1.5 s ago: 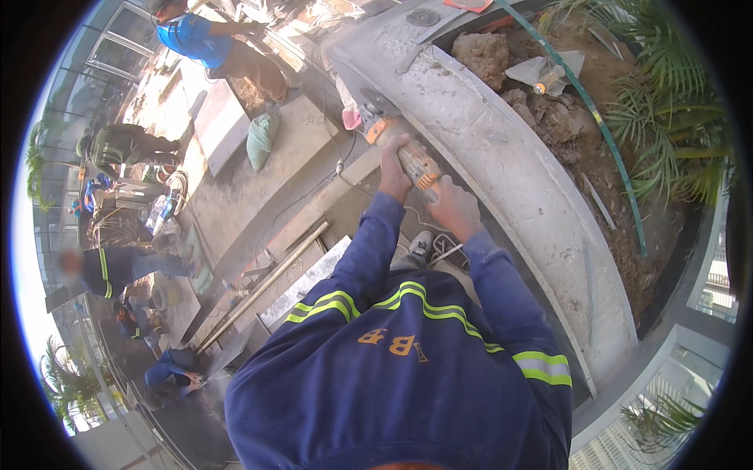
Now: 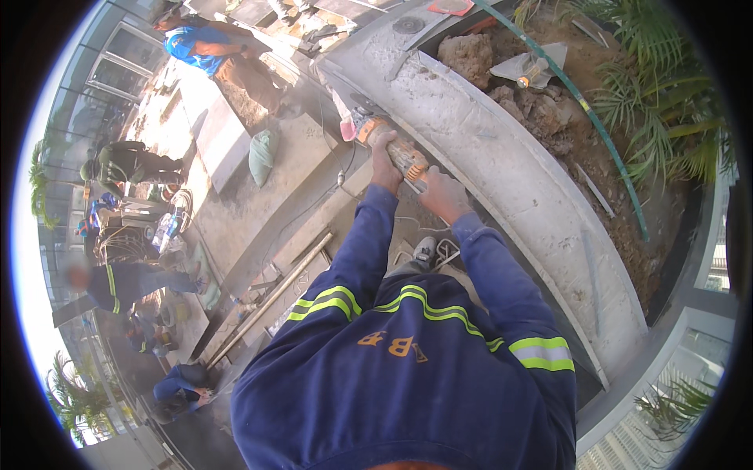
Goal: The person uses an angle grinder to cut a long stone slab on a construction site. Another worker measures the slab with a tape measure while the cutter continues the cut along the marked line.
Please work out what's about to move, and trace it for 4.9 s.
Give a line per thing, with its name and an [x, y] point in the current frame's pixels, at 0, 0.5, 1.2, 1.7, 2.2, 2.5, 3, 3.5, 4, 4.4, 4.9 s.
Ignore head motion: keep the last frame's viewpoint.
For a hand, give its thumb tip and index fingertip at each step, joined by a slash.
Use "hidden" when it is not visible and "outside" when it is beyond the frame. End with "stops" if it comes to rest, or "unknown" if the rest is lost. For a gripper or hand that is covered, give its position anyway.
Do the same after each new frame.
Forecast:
left hand: [393, 133]/[396, 134] [397, 142]/[401, 142] [397, 138]/[400, 139] [399, 143]/[402, 143] [394, 135]/[396, 135] [398, 141]/[402, 143] [398, 141]/[400, 141] [396, 137]/[399, 136] [400, 143]/[403, 143] [402, 146]/[404, 147] [395, 137]/[397, 137]
right hand: [425, 192]/[434, 181] [430, 204]/[440, 190] [428, 201]/[440, 187] [434, 206]/[444, 192] [426, 195]/[437, 181] [432, 203]/[442, 189] [433, 202]/[442, 190] [427, 196]/[439, 182] [434, 204]/[445, 191] [433, 210]/[446, 194] [427, 197]/[438, 184]

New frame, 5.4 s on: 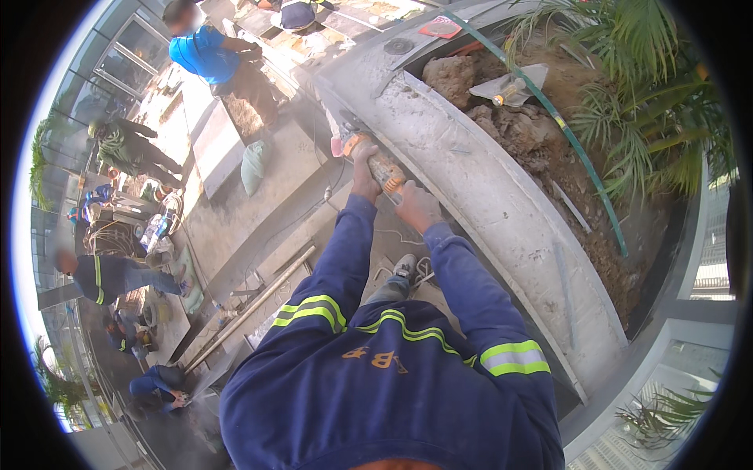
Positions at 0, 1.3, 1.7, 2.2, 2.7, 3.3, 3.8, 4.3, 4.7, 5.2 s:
orange angle grinder: [371, 159] [377, 170] [375, 167] [373, 163] [378, 171] [376, 168] [375, 164] [380, 173] [379, 173] [375, 165]
left hand: [375, 148]/[378, 148] [380, 159]/[384, 159] [378, 156]/[382, 156] [378, 152]/[381, 153] [382, 160]/[386, 161] [380, 156]/[382, 157] [379, 153]/[382, 154] [383, 162]/[386, 163] [381, 161]/[383, 161] [377, 152]/[379, 152]
right hand: [400, 204]/[410, 193] [409, 221]/[421, 208] [407, 216]/[417, 204] [405, 210]/[415, 199] [411, 220]/[421, 209] [409, 215]/[419, 204] [405, 211]/[416, 200] [408, 226]/[422, 210] [409, 224]/[421, 210] [407, 211]/[414, 201]

